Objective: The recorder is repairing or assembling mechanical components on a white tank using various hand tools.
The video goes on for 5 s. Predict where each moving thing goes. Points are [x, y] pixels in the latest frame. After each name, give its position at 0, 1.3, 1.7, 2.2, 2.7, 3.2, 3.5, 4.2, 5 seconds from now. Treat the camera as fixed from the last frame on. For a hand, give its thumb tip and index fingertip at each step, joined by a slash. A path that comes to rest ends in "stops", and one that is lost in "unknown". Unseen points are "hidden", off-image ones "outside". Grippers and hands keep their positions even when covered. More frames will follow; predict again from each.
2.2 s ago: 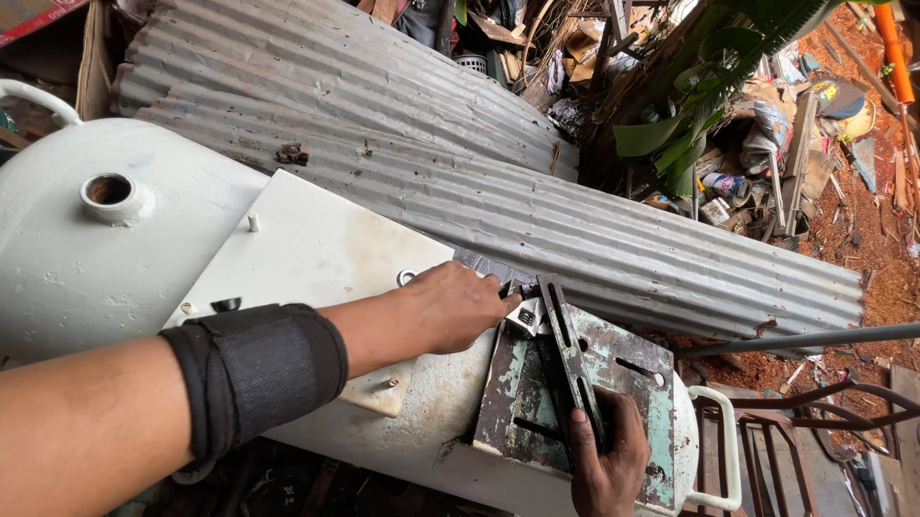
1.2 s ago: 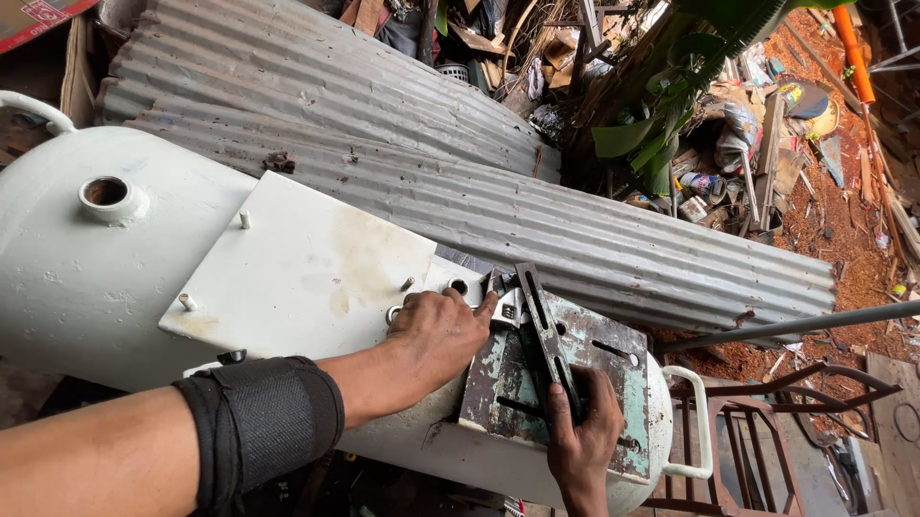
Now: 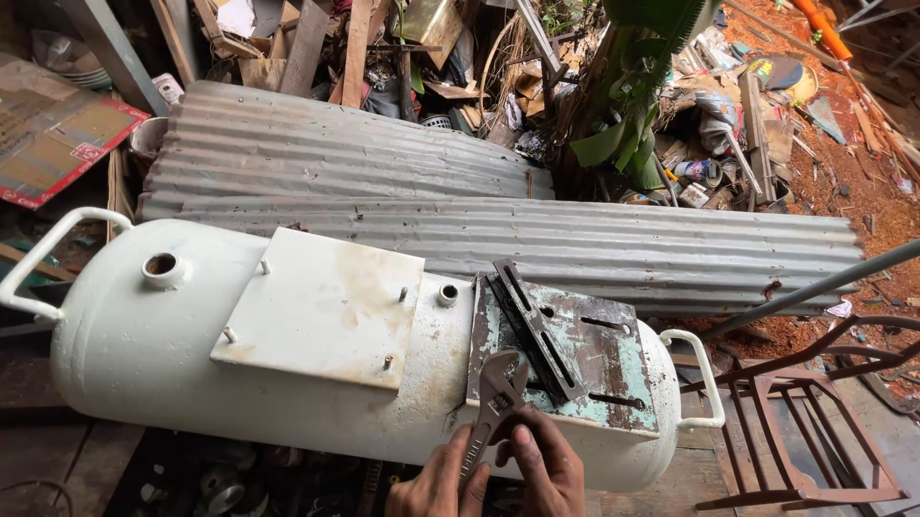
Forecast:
silver adjustable wrench: [486, 424] [444, 353] [453, 283] [456, 278] [454, 278] [455, 273] [450, 279] stops
left hand: [479, 467]/[463, 424] [440, 382]/[431, 358] [444, 303]/[436, 299] [441, 291]/[443, 287] [441, 298]/[453, 292] [443, 290]/[484, 265] [434, 306]/[494, 283] [434, 295]/[497, 284] [443, 294]/[467, 275]
right hand: [525, 433]/[509, 418] [560, 354]/[564, 347] [570, 324]/[574, 324] [568, 326]/[569, 328] [568, 330]/[571, 330] [565, 329]/[571, 327] [555, 329]/[566, 325] stops

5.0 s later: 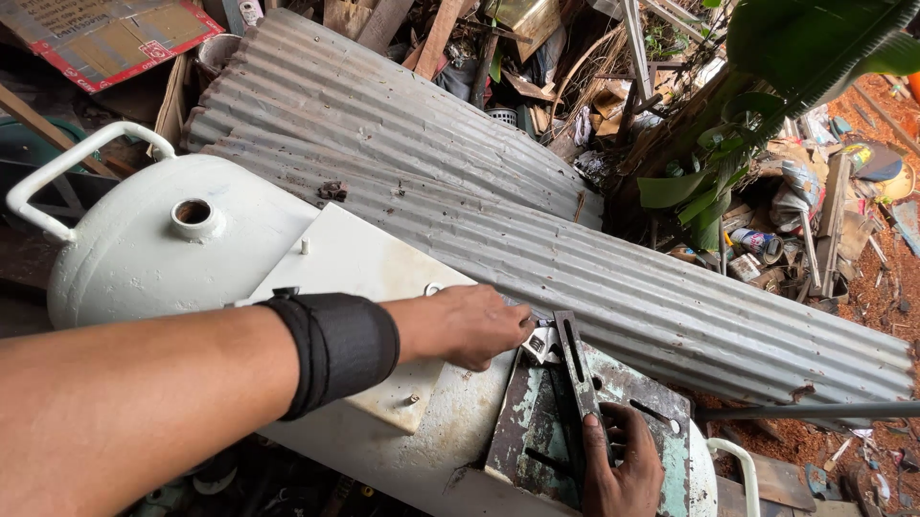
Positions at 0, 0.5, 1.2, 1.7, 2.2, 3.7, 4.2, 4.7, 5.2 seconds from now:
silver adjustable wrench: [496, 325] [503, 310] [497, 311] [499, 308] [498, 306] [494, 316] [499, 321] [499, 328] [492, 339]
left hand: [482, 335]/[514, 320] [490, 325]/[527, 323] [480, 332]/[543, 344] [484, 326]/[549, 348] [488, 328]/[550, 343] [484, 336]/[515, 329] [492, 347]/[519, 338] [494, 346]/[494, 337] [488, 359]/[499, 341]

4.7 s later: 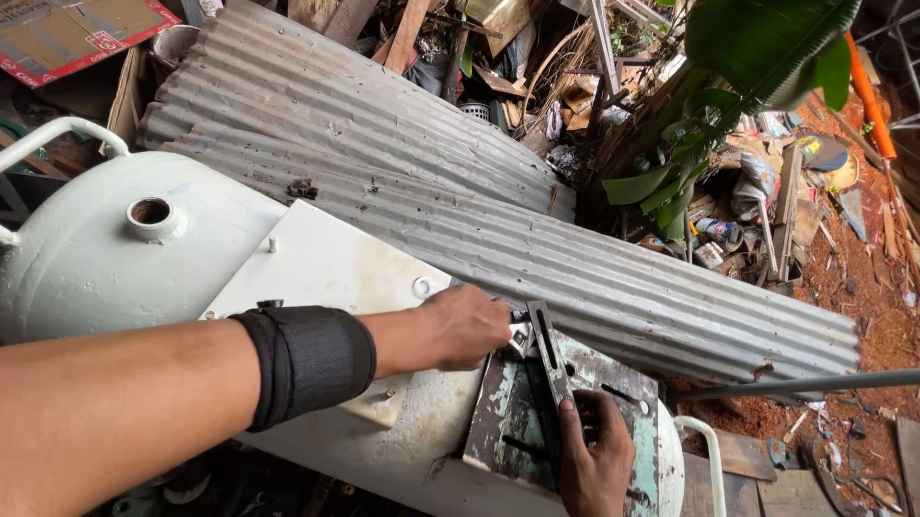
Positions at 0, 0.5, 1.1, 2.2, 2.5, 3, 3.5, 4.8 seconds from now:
silver adjustable wrench: [479, 319] [472, 330] [479, 336] [492, 465] [464, 463] [477, 505] [473, 413] [447, 368]
left hand: [474, 336]/[475, 328] [468, 349]/[479, 331] [474, 366]/[480, 342] [492, 498]/[482, 421] [476, 476]/[462, 495] [456, 503]/[459, 498] [398, 378]/[400, 397] [381, 325]/[393, 338]
right hand: [570, 398]/[575, 400] [568, 402]/[575, 401] [569, 394]/[572, 400] [574, 414]/[583, 403] [580, 442]/[589, 429] outside/[491, 503] [433, 433]/[483, 425] [432, 362]/[432, 369]

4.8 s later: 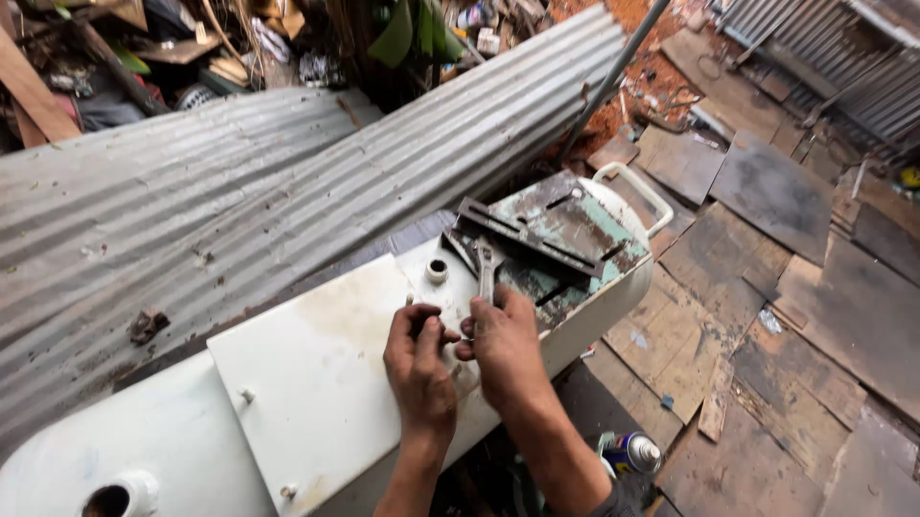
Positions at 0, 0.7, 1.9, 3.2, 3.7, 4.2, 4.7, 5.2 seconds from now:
silver adjustable wrench: [486, 294] [505, 292] [502, 293] [495, 288] [498, 288] [499, 287] [493, 302] [500, 295]
left hand: [431, 318]/[444, 317] [448, 320]/[453, 317] [470, 340]/[471, 345] stops
right hand: [474, 302]/[476, 307] [504, 336]/[515, 292] [497, 331]/[511, 287] [491, 322]/[505, 249] [491, 317]/[500, 252] [495, 301]/[498, 251] [484, 327]/[494, 264] [491, 317]/[507, 261]

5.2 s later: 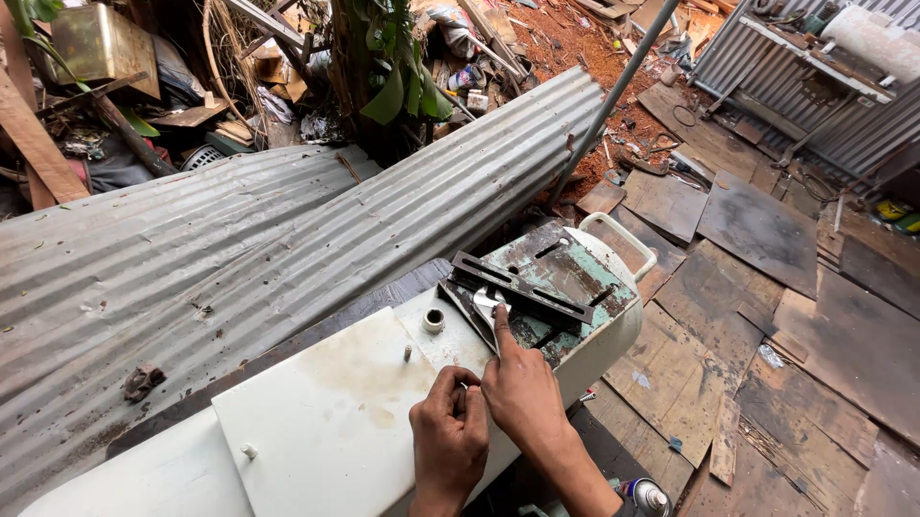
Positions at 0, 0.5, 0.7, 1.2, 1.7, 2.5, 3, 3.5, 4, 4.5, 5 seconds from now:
silver adjustable wrench: [502, 342] [500, 340] [502, 341] [498, 340] [506, 336] [509, 332] [523, 329] [532, 333] [537, 319] stops
left hand: [474, 389]/[476, 392] [478, 391]/[480, 393] [477, 392]/[479, 394] [477, 393]/[480, 394] [476, 392]/[478, 397] [477, 389]/[480, 392] [478, 389]/[483, 394] [482, 392]/[487, 397] [479, 399]/[483, 405] [481, 393]/[485, 398] [497, 381]/[489, 390]
right hand: [493, 364]/[506, 306] [492, 363]/[500, 307] [493, 362]/[501, 308] [489, 357]/[516, 309] [494, 348]/[516, 316] [502, 363]/[522, 310] [524, 345]/[529, 306] [539, 352]/[534, 304] [560, 335]/[544, 303] [559, 346]/[558, 320] [560, 340]/[588, 354]

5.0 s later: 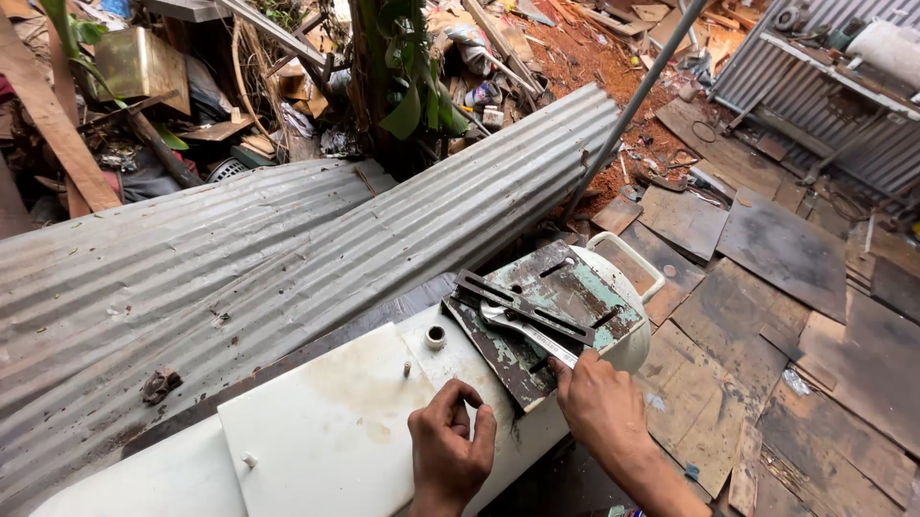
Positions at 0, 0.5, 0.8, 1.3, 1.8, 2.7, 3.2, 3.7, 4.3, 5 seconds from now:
silver adjustable wrench: [540, 340] [519, 357] [460, 390] [491, 407] [534, 437] outside hidden hidden outside outside
left hand: [486, 405]/[478, 413] [489, 401]/[477, 412] [479, 393]/[473, 408] [460, 392]/[469, 410] [458, 391]/[470, 413] [455, 386]/[467, 405] [384, 393]/[401, 395] [364, 415]/[380, 412] [414, 440]/[422, 451] [428, 462]/[436, 472]
right hand: [556, 362]/[586, 376] [537, 401]/[554, 408] [495, 451]/[508, 448] [492, 440]/[471, 451] [508, 500]/[502, 464] outside/[566, 510] unknown

